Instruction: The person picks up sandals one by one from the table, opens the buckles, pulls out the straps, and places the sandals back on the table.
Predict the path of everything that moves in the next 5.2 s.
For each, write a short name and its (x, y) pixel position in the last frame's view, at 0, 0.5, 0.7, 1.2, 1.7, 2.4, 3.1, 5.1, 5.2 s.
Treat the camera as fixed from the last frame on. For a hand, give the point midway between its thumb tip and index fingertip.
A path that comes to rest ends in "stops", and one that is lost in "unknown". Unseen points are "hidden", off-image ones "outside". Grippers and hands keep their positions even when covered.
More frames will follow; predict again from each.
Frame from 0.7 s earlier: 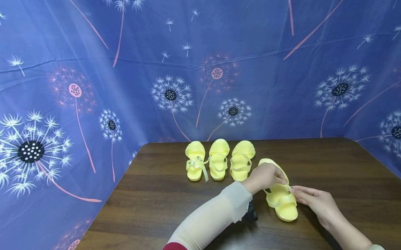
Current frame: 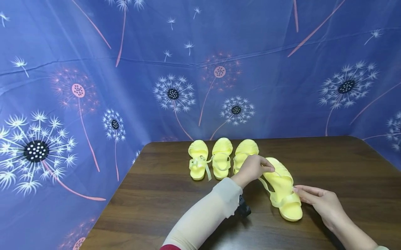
yellow sandal with buckle strap: (283, 189) (283, 189) (283, 189) (283, 189) (282, 189) (282, 189) (282, 188) (285, 159) (285, 159)
left hand: (280, 172) (284, 172) (285, 170) (276, 167) (268, 171) (280, 193) (286, 197) (291, 166) (290, 165)

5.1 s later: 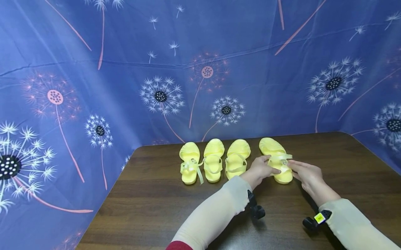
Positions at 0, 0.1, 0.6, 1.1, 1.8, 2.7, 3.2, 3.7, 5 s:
left hand: (282, 165) (282, 165) (280, 165) (279, 163) (278, 160) (258, 149) (244, 152) (239, 156) (239, 164)

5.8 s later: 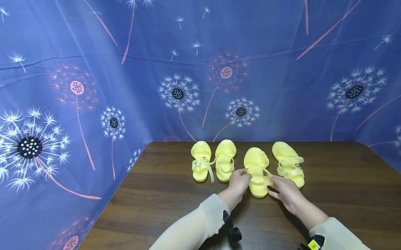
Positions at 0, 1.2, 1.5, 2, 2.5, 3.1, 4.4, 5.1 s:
yellow sandal with buckle strap: (258, 172) (262, 179) (262, 180) (262, 182) (262, 183) (263, 186) stops
left hand: (254, 174) (257, 182) (258, 183) (259, 185) (259, 187) (260, 190) stops
right hand: (273, 178) (276, 185) (276, 186) (277, 188) (278, 189) (278, 192) (280, 196) (279, 189)

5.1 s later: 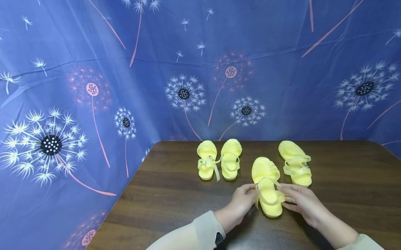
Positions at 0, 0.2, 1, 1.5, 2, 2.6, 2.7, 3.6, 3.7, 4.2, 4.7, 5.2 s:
left hand: (264, 190) (264, 193) (263, 197) (263, 197) (264, 197) (264, 199) (264, 199) (262, 195) (262, 195) (262, 196) (262, 197) (263, 194)
right hand: (285, 188) (283, 181) (262, 170) (257, 183) (260, 187) (261, 189) (261, 189) (263, 191) stops

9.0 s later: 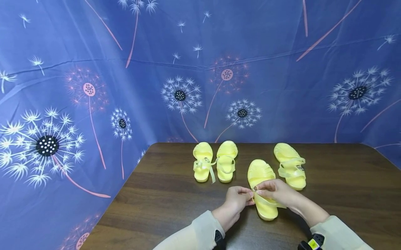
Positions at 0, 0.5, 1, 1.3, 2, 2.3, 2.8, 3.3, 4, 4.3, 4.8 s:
left hand: (259, 196) (259, 194) (256, 191) (257, 190) (255, 184) (254, 185) (254, 189) (255, 190) (256, 187) (256, 187) (255, 191)

